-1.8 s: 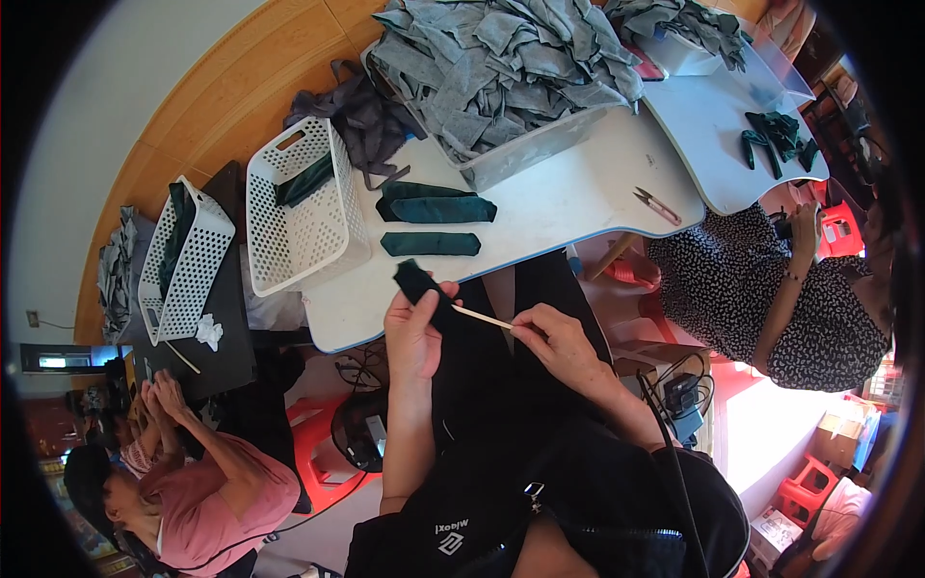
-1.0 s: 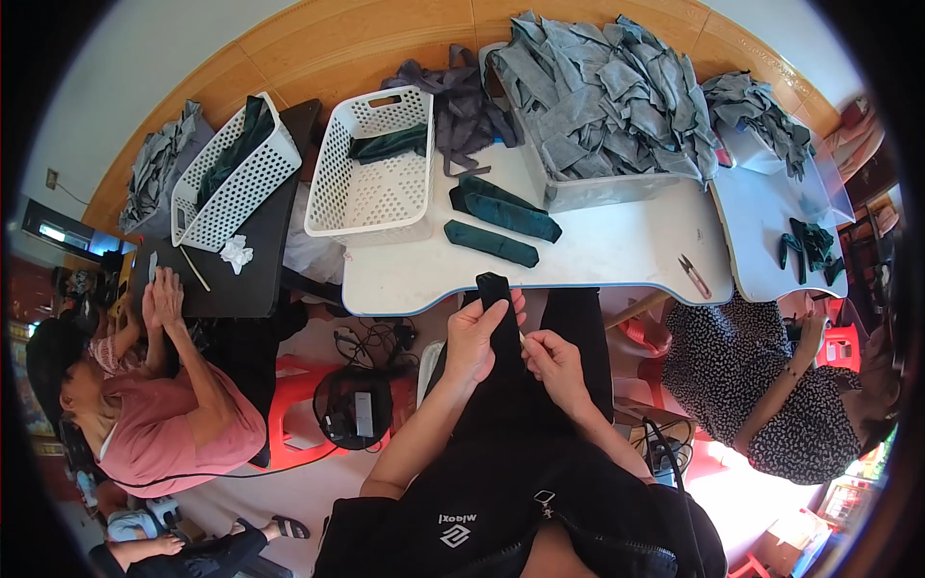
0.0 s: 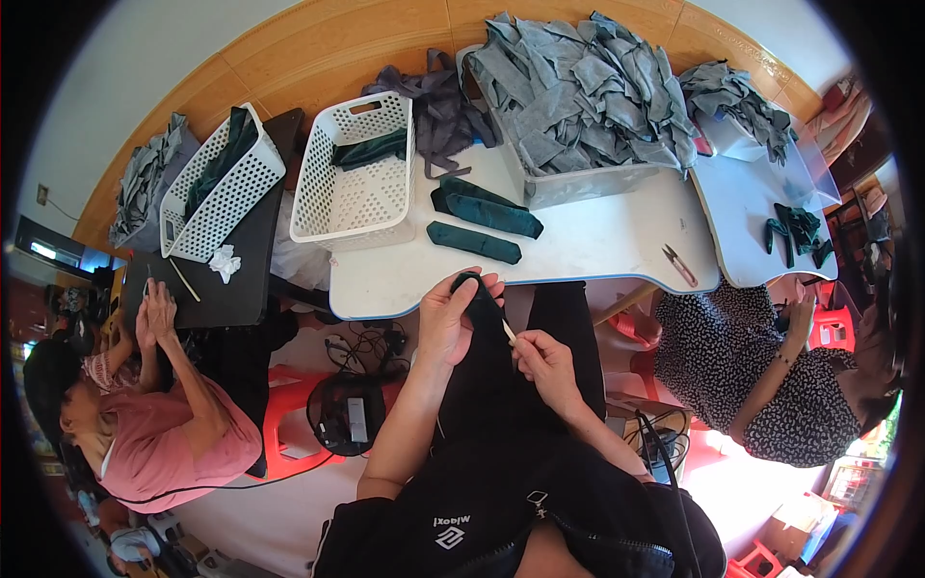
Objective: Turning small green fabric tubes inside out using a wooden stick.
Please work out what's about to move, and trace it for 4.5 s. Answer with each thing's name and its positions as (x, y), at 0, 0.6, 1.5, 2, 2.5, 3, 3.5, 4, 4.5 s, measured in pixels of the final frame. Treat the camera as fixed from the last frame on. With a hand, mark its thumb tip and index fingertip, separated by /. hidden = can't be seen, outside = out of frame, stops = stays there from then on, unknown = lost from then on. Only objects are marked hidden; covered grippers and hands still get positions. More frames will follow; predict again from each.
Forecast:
wooden stick: (510, 335) (516, 342) (520, 338) (529, 357) (538, 339) (553, 332) (625, 316) stops
green velvet fabric tube: (486, 315) (493, 320) (502, 313) (516, 315) (531, 310) (550, 296) (635, 276) (628, 287) (621, 292)
left hand: (468, 282)/(477, 269) (476, 288)/(488, 279) (483, 271)/(493, 261) (512, 284)/(520, 278) (511, 262)/(525, 266) (547, 267)/(557, 268) (629, 269)/(628, 262) (645, 244)/(647, 242) (620, 260)/(621, 250)
right hand: (519, 342)/(513, 346) (525, 349)/(516, 354) (529, 345)/(519, 350) (534, 351)/(524, 358) (544, 345)/(531, 344) (559, 333)/(544, 335) (633, 308)/(622, 302) (620, 318)/(609, 313) (621, 322)/(625, 319)

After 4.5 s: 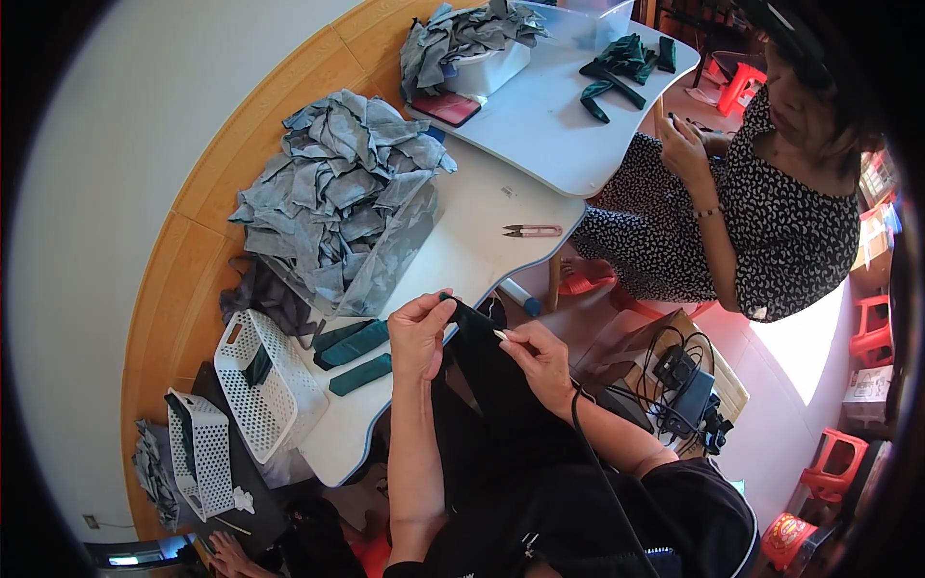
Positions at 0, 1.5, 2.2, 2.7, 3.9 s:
wooden stick: (500, 335) (478, 367) (490, 331) (509, 327) (474, 367)
green velvet fabric tube: (476, 327) (456, 339) (480, 294) (489, 286) (443, 362)
left hand: (450, 304)/(445, 294) (437, 309)/(443, 297) (465, 259)/(474, 259) (473, 250)/(476, 243) (435, 329)/(434, 314)
right hand: (506, 341)/(509, 335) (484, 364)/(475, 375) (494, 328)/(483, 336) (514, 331)/(503, 338) (484, 370)/(474, 375)

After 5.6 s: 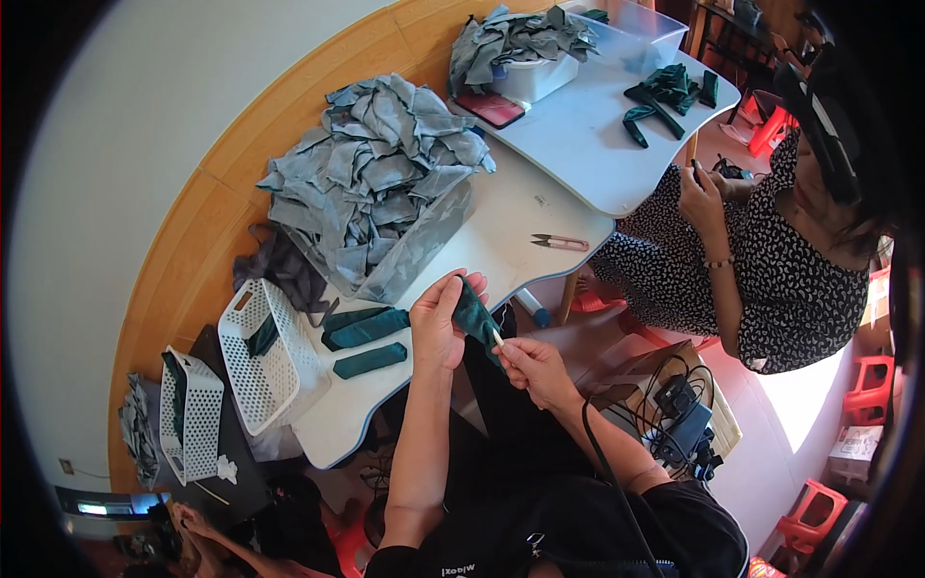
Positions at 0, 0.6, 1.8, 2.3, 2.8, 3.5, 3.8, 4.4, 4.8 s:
wooden stick: (499, 342) (519, 338) (529, 338) (525, 319) (518, 327) (570, 291) (577, 292) (529, 318) (499, 365)
green velvet fabric tube: (478, 321) (502, 315) (517, 307) (508, 286) (488, 278) (506, 298) (500, 304) (452, 344) (220, 374)
left hand: (455, 279)/(462, 270) (495, 284)/(503, 279) (516, 267)/(526, 269) (497, 243)/(510, 244) (487, 231)/(490, 229) (449, 269)/(451, 266) (437, 289)/(441, 285) (379, 352)/(380, 341) (157, 370)/(161, 360)
right hand: (506, 347)/(495, 353) (520, 345)/(511, 347) (533, 335)/(525, 340) (530, 317)/(519, 324) (523, 335)/(515, 339) (549, 306)/(551, 298) (553, 303)/(555, 298) (518, 321)/(509, 331) (488, 370)/(479, 378)

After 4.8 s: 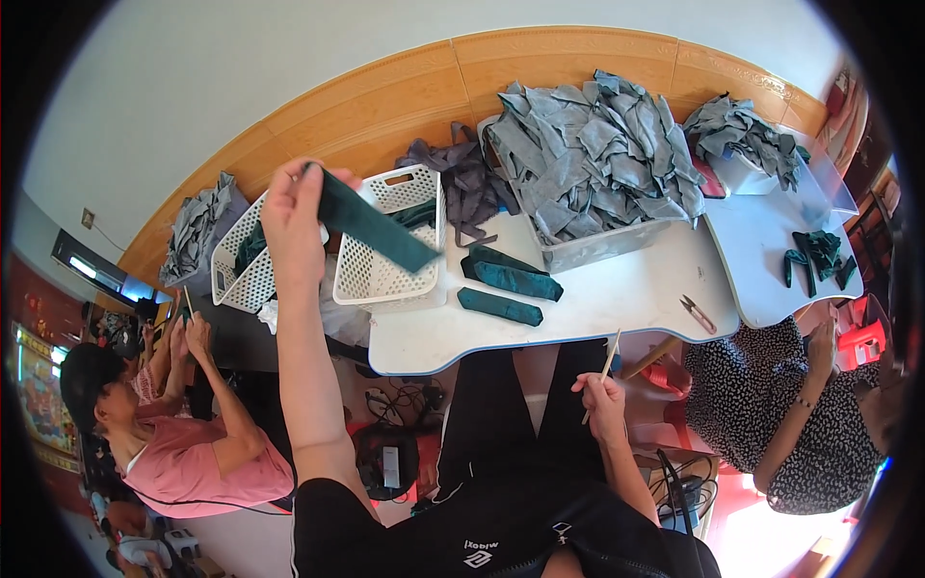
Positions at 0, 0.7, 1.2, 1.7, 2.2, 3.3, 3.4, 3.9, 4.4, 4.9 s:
wooden stick: (603, 379) (546, 315) (555, 361) (542, 368) (534, 352) (530, 385) stops
green velvet fabric tube: (370, 225) (404, 243) stops
green velvet fabric tube: (500, 306) (500, 307) (514, 342) (470, 340) (491, 336) (493, 342) (489, 346) (476, 347) (478, 354) (482, 357)
left hand: (316, 174)/(325, 169) (511, 358)/(517, 360) (482, 326)/(495, 315) (449, 319)/(457, 315) (456, 316)/(478, 304) (483, 337)/(489, 332) (476, 335)/(483, 333) (456, 328)/(469, 328) (461, 335)/(468, 325) (458, 337)/(473, 328)
right hand: (592, 378)/(579, 379) (539, 318)/(548, 307) (535, 368)/(545, 363) (554, 379)/(546, 368) (524, 374)/(532, 346) (529, 389)/(532, 376) (535, 389)/(536, 376) (547, 393)/(540, 379) (547, 401)/(540, 383) (544, 400)/(541, 383)

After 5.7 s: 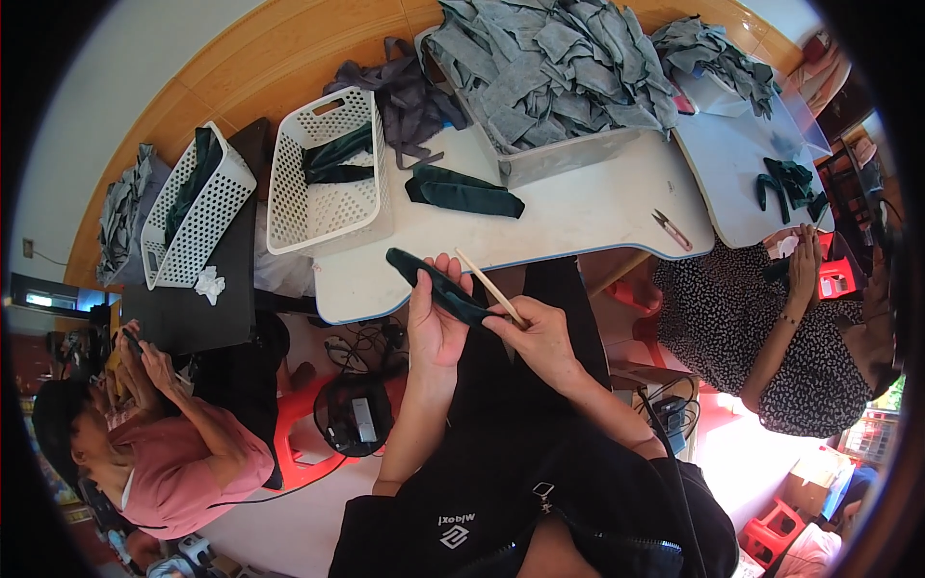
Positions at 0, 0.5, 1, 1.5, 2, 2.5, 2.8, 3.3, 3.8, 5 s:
wooden stick: (503, 302) (538, 302) (530, 308) (519, 312) (542, 297) (519, 293) (509, 308) (508, 319) (510, 318) (497, 328)
green velvet fabric tube: (442, 289) (455, 289) (440, 290) (445, 304) (469, 299) (502, 291) (486, 300) (445, 287) (450, 289) (473, 306)
left hand: (416, 277)/(426, 262) (462, 294)/(459, 274) (435, 288)/(435, 270) (432, 293)/(433, 276) (459, 292)/(453, 281) (451, 285)/(470, 275) (470, 286)/(491, 280) (435, 279)/(437, 269) (441, 281)/(444, 271) (444, 271)/(464, 255)
right hand: (491, 325)/(495, 313) (512, 317)/(518, 307) (534, 326)/(531, 306) (506, 345)/(508, 313) (522, 317)/(521, 304) (503, 318)/(504, 307) (500, 329)/(501, 315) (528, 333)/(517, 318) (528, 332)/(518, 315) (506, 334)/(494, 339)

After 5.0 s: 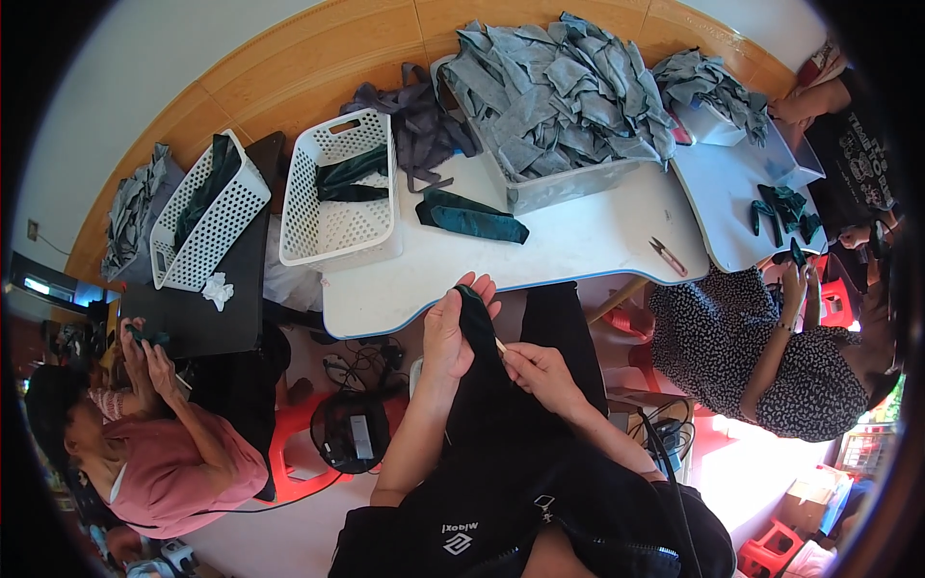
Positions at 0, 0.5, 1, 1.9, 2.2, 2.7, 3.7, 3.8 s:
wooden stick: (500, 347) (507, 339) (506, 334) (508, 335) (508, 342) (505, 351) (507, 330) (508, 330)
green velvet fabric tube: (478, 325) (487, 319) (489, 312) (485, 317) (484, 321) (484, 325) (487, 304) (488, 303)
left hand: (453, 290)/(471, 276) (459, 284)/(467, 266) (469, 286)/(481, 270) (471, 286)/(481, 271) (467, 284)/(476, 271) (475, 290)/(484, 277) (466, 260)/(480, 249) (466, 259)/(479, 247)

